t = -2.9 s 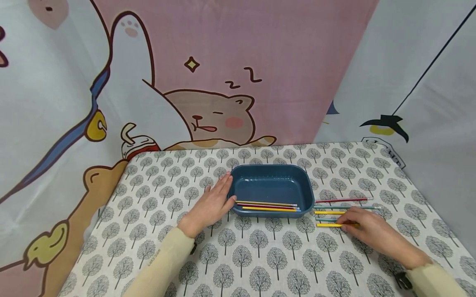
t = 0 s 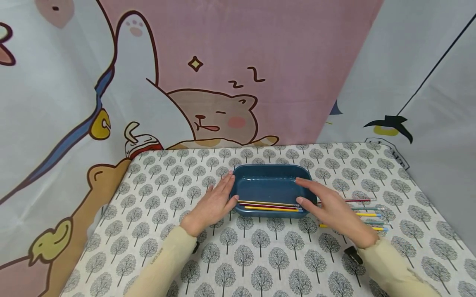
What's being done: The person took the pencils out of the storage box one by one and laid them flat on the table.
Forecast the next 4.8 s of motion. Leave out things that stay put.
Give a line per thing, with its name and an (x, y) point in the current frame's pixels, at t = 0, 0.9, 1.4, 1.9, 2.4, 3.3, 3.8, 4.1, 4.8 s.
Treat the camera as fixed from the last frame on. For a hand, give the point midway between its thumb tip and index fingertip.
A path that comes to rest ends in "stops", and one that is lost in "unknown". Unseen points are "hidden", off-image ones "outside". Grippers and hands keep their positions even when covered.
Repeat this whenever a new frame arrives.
yellow and black striped pencil: (270, 204) (270, 204) (270, 204) (270, 204) (270, 204) (269, 205) (269, 204) (270, 202) (276, 193)
right hand: (302, 191) (270, 187) (263, 189) (259, 196) (261, 201) (263, 206) (264, 205) (265, 202) (271, 194)

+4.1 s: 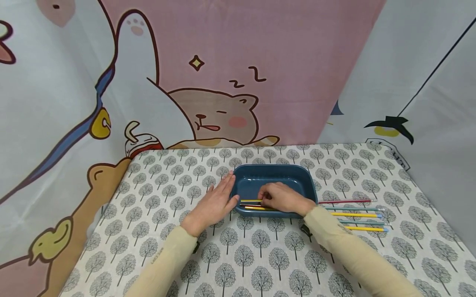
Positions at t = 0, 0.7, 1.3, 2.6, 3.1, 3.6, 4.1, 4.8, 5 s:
yellow and black striped pencil: (271, 202) (277, 193) (282, 188) (305, 196) (317, 201) (325, 206) (335, 213) (347, 223) (350, 225)
right hand: (265, 202) (272, 194) (276, 190) (303, 197) (315, 203) (322, 209) (333, 215) (343, 224) (344, 227)

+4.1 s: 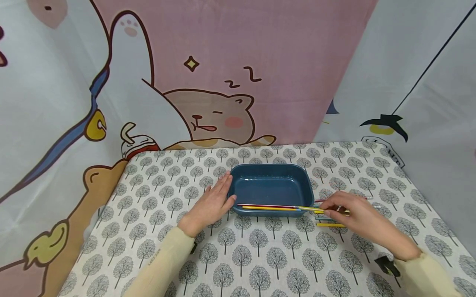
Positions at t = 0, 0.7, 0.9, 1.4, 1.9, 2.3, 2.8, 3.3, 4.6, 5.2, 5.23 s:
yellow and black striped pencil: (331, 211) (343, 221) (346, 223) (349, 227) (352, 230) stops
right hand: (329, 213) (339, 222) (340, 225) (343, 229) (346, 232) (347, 233) (347, 234) (347, 234) (347, 233) (344, 220) (343, 218)

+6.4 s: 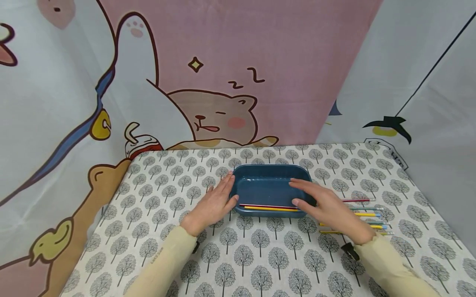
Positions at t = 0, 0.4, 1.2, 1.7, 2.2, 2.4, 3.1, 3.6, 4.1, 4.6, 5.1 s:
red and black striped pencil: (269, 206) (269, 206) (269, 206) (269, 206) (270, 206) (270, 206) (272, 201) (273, 201) (274, 197) (277, 192) (281, 189)
right hand: (296, 193) (279, 192) (263, 195) (260, 203) (261, 206) (262, 207) (265, 203) (266, 203) (266, 199) (270, 193) (274, 190)

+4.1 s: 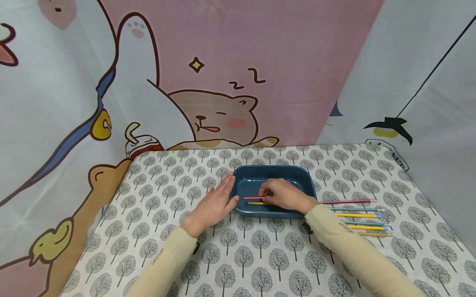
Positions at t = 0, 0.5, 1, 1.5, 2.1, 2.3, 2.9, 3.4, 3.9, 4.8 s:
red and black striped pencil: (274, 198) (278, 192) (282, 189) (288, 191) (304, 196) (307, 197) (320, 203) (331, 210) (341, 216) (354, 229)
right hand: (267, 200) (271, 194) (275, 191) (282, 193) (298, 199) (303, 200) (315, 206) (325, 212) (335, 218) (346, 230)

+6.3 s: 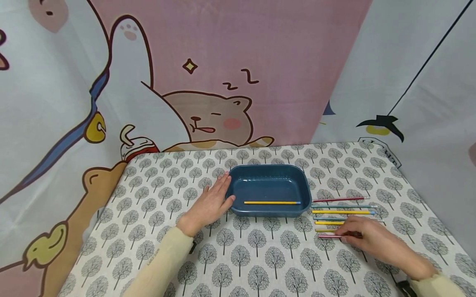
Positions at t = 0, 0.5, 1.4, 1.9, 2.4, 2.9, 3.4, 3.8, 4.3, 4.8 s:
right hand: (344, 239) (343, 240) (342, 239) (334, 223) (309, 202) (283, 194) (270, 190) (266, 192) (263, 196) (264, 203)

